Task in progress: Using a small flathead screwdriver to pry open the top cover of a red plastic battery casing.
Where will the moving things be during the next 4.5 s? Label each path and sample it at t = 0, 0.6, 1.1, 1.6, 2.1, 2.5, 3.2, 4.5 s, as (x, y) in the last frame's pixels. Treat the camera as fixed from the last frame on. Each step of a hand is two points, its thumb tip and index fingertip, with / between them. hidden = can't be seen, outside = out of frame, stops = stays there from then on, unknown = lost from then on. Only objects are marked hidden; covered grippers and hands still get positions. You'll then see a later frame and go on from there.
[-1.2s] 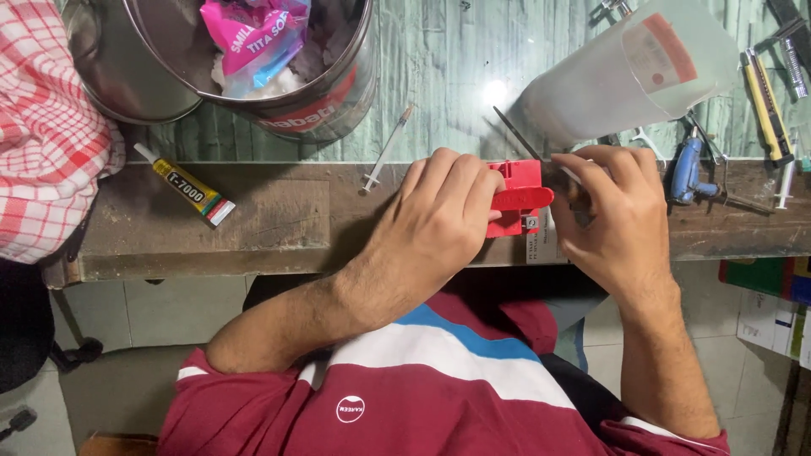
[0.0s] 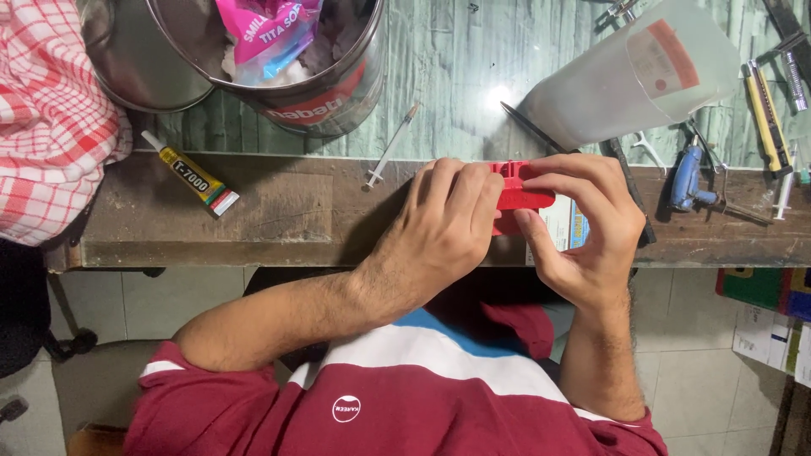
red battery cover strip: (506, 199) (505, 199) (507, 202) (503, 204) (500, 207) (497, 210) (509, 194) (480, 135)
left hand: (486, 185)/(488, 179) (477, 201)/(463, 198) (483, 196)/(472, 182) (461, 211)/(455, 189) (463, 198)/(454, 189) (452, 191)/(452, 187) (461, 178)/(459, 166) (462, 99)/(454, 98)
right hand: (521, 200)/(528, 187) (517, 202)/(527, 190) (519, 207)/(526, 189) (521, 213)/(526, 195) (521, 213)/(524, 196) (518, 218)/(522, 199) (538, 203)/(549, 183) (579, 183)/(587, 160)

